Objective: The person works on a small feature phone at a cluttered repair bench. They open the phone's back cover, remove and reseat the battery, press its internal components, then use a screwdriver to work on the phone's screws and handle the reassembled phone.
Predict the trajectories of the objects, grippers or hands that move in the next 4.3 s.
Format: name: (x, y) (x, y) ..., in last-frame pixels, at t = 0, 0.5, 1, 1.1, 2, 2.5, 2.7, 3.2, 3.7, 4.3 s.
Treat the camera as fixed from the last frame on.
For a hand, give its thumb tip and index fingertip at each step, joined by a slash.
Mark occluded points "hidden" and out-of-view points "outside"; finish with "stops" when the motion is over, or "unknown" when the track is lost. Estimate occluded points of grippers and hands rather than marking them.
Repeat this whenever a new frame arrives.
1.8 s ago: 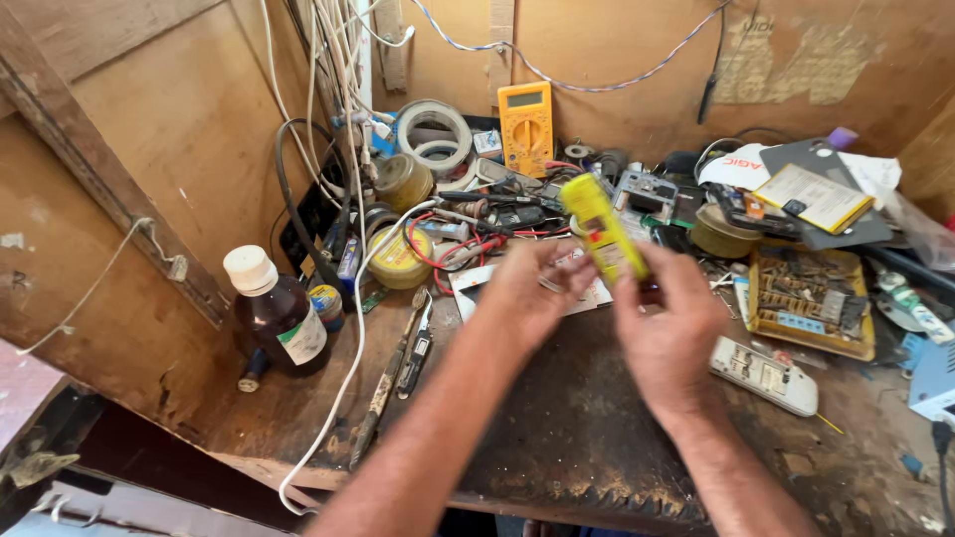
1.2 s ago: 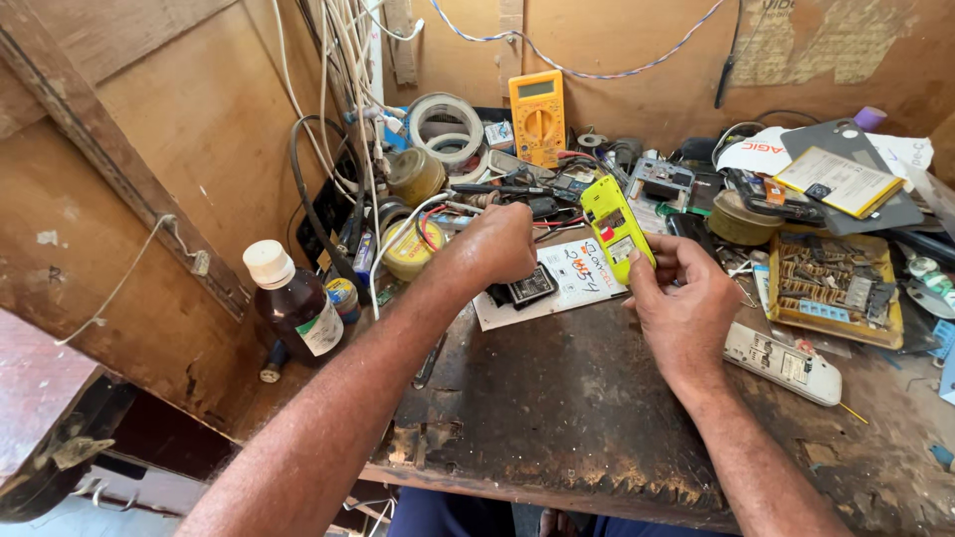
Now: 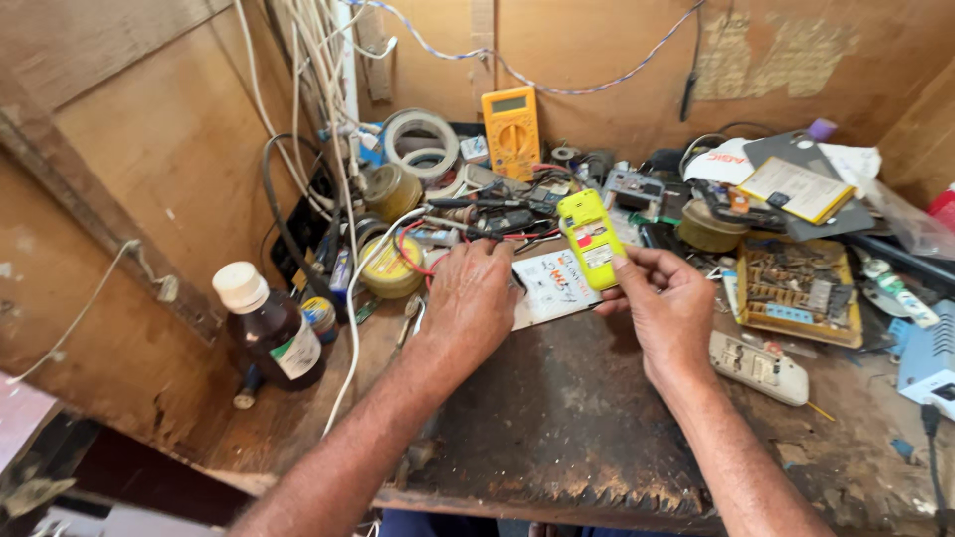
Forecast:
yellow-green feature phone: (592, 239) (569, 257) (572, 265) (572, 267) (572, 282) stops
red SIM card: (585, 240) (563, 257) (564, 265) (564, 267) (565, 281) stops
left hand: (513, 289)/(507, 261) (535, 231)/(568, 212) (543, 243)/(576, 230) (544, 247)/(578, 235) (543, 248)/(572, 238) (550, 249)/(582, 243) stops
right hand: (619, 259)/(615, 251) (606, 275)/(606, 271) (569, 311)/(572, 258) (571, 310)/(572, 260) outside outside outside outside outside outside

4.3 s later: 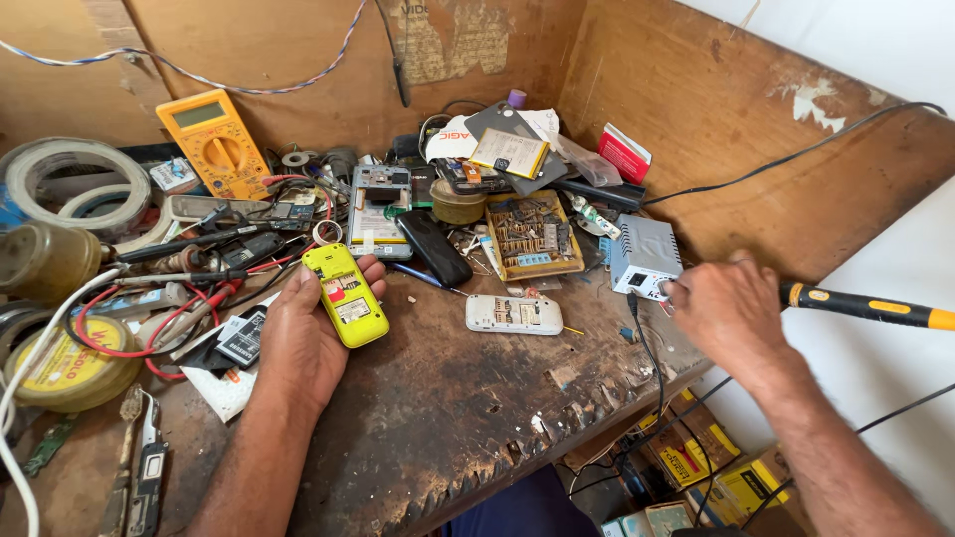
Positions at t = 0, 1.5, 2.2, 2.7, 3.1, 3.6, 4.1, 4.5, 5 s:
yellow-green feature phone: (346, 294) (361, 289) (345, 273) (360, 261) (360, 261) (366, 268) (370, 269) (370, 270) (380, 275)
left hand: (303, 268)/(338, 250) (316, 263)/(350, 245) (324, 269)/(331, 240) (354, 261)/(358, 242) (369, 262)/(358, 243) (362, 267)/(346, 247) (357, 267)/(345, 249) (359, 271)/(345, 250) (343, 262)/(343, 242)
right hand: (676, 302)/(689, 309) (604, 248)/(612, 247) (351, 295)/(353, 269) (368, 288)/(373, 268) (380, 280)/(382, 267) (388, 280)/(392, 267) (382, 284)/(383, 269) (377, 287)/(383, 276) (404, 272)/(414, 265)

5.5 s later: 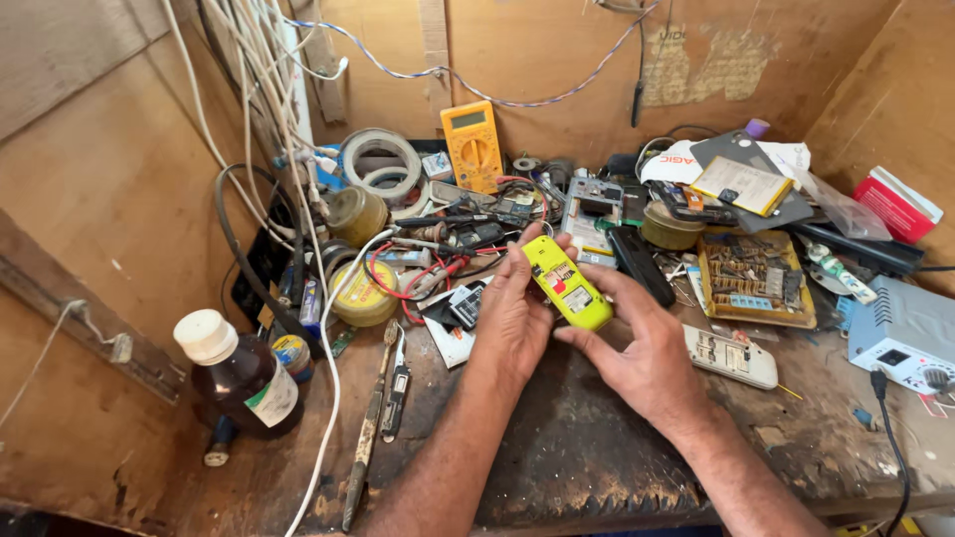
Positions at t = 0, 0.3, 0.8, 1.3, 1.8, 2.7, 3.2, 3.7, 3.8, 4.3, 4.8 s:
yellow-green feature phone: (567, 282) (558, 280) (563, 284) (559, 292) (560, 295) (531, 264) (568, 253) (556, 259) (554, 260) (570, 251) (562, 260)
red SIM card: (560, 286) (551, 284) hidden hidden hidden hidden hidden hidden (475, 314) hidden hidden
left hand: (512, 244)/(539, 222) (513, 250)/(542, 229) (527, 252)/(566, 247) (535, 264)/(560, 258) (533, 266)/(556, 259) (531, 268)/(559, 258) (508, 268)/(497, 284) (448, 292)/(459, 285) (445, 285)/(456, 281) (525, 245)/(532, 229) (529, 255)/(540, 235)
right hand: (565, 334)/(589, 271) (560, 340)/(571, 270) (564, 346)/(548, 281) (572, 343)/(560, 288) (563, 355)/(558, 283) (549, 289)/(561, 271) (589, 265)/(586, 276) (575, 270)/(576, 284) (574, 270)/(576, 285) (600, 260)/(581, 279) (599, 266)/(576, 286)

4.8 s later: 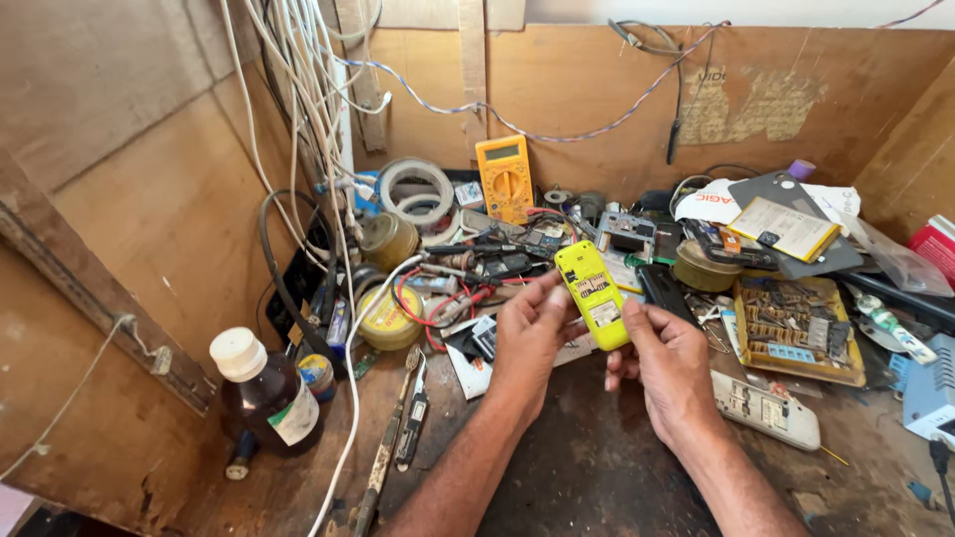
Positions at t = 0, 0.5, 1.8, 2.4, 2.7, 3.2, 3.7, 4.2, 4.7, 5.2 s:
yellow-green feature phone: (594, 295) (606, 306) (594, 312) (599, 317) (597, 314) (594, 313) (595, 319) stops
left hand: (561, 289)/(572, 269) (553, 273)/(579, 251) (579, 306)/(581, 288) (578, 302)/(578, 294) (581, 304)/(581, 292) (576, 303)/(583, 296) (566, 303)/(578, 294) (561, 301)/(576, 285) (581, 323)/(587, 289) (578, 327)/(583, 295)
right hand: (632, 304)/(607, 322) (646, 296)/(621, 307) (597, 329)/(604, 318) (599, 329)/(604, 315) (600, 327)/(606, 315) (599, 330)/(601, 319) (602, 320)/(613, 317) (610, 307)/(621, 301) (616, 306)/(626, 307) (610, 311)/(622, 311)

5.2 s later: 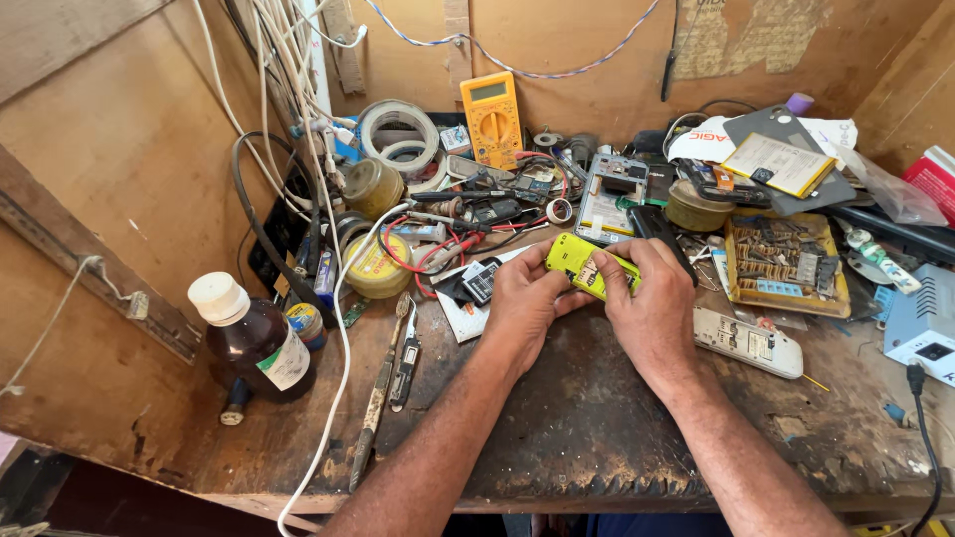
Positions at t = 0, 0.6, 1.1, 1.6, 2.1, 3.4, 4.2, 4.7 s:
yellow-green feature phone: (591, 267) (594, 259) (601, 265) (579, 246) (580, 247) (575, 248) (577, 251) (594, 252)
left hand: (568, 274)/(574, 242) (570, 273)/(580, 248) (565, 239)/(580, 216) (567, 242)/(565, 225) (580, 252)/(569, 232) (581, 249)/(570, 227) (580, 259)/(570, 234) (547, 235)/(553, 219)
right hand: (601, 255)/(613, 255) (605, 248)/(621, 253) (620, 244)/(606, 265) (593, 260)/(594, 240) (597, 266)/(592, 255) (592, 268)/(597, 268) (593, 270)/(601, 279) (579, 266)/(620, 224)

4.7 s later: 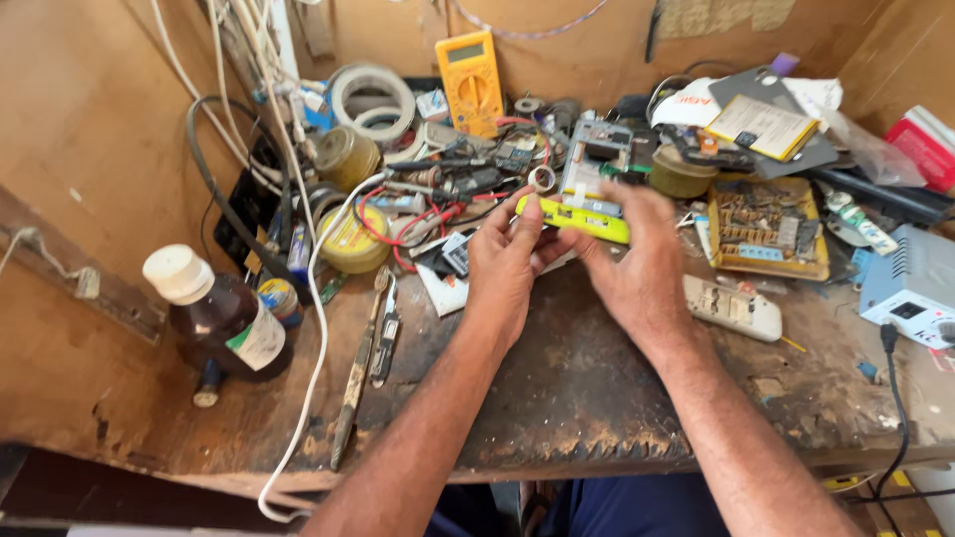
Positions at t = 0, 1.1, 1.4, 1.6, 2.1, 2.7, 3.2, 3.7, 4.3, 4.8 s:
yellow-green feature phone: (576, 219) (578, 226) (573, 230) (569, 233) (580, 224) (565, 237) (578, 229) (548, 226) stops
left hand: (528, 203)/(535, 187) (545, 234)/(548, 195) (545, 239)/(548, 204) (543, 236)/(544, 206) (553, 225)/(551, 204) (549, 213)/(557, 194) (543, 201)/(548, 200) (551, 225)/(527, 185) (545, 227)/(532, 202) (545, 231)/(525, 202)
right hand: (561, 234)/(602, 190) (565, 247)/(591, 208) (562, 250)/(584, 210) (558, 252)/(579, 214) (567, 243)/(593, 213) (624, 195)/(590, 196) (617, 210)/(601, 212) (595, 224)/(586, 225) (577, 239)/(578, 241) (573, 244)/(574, 249)

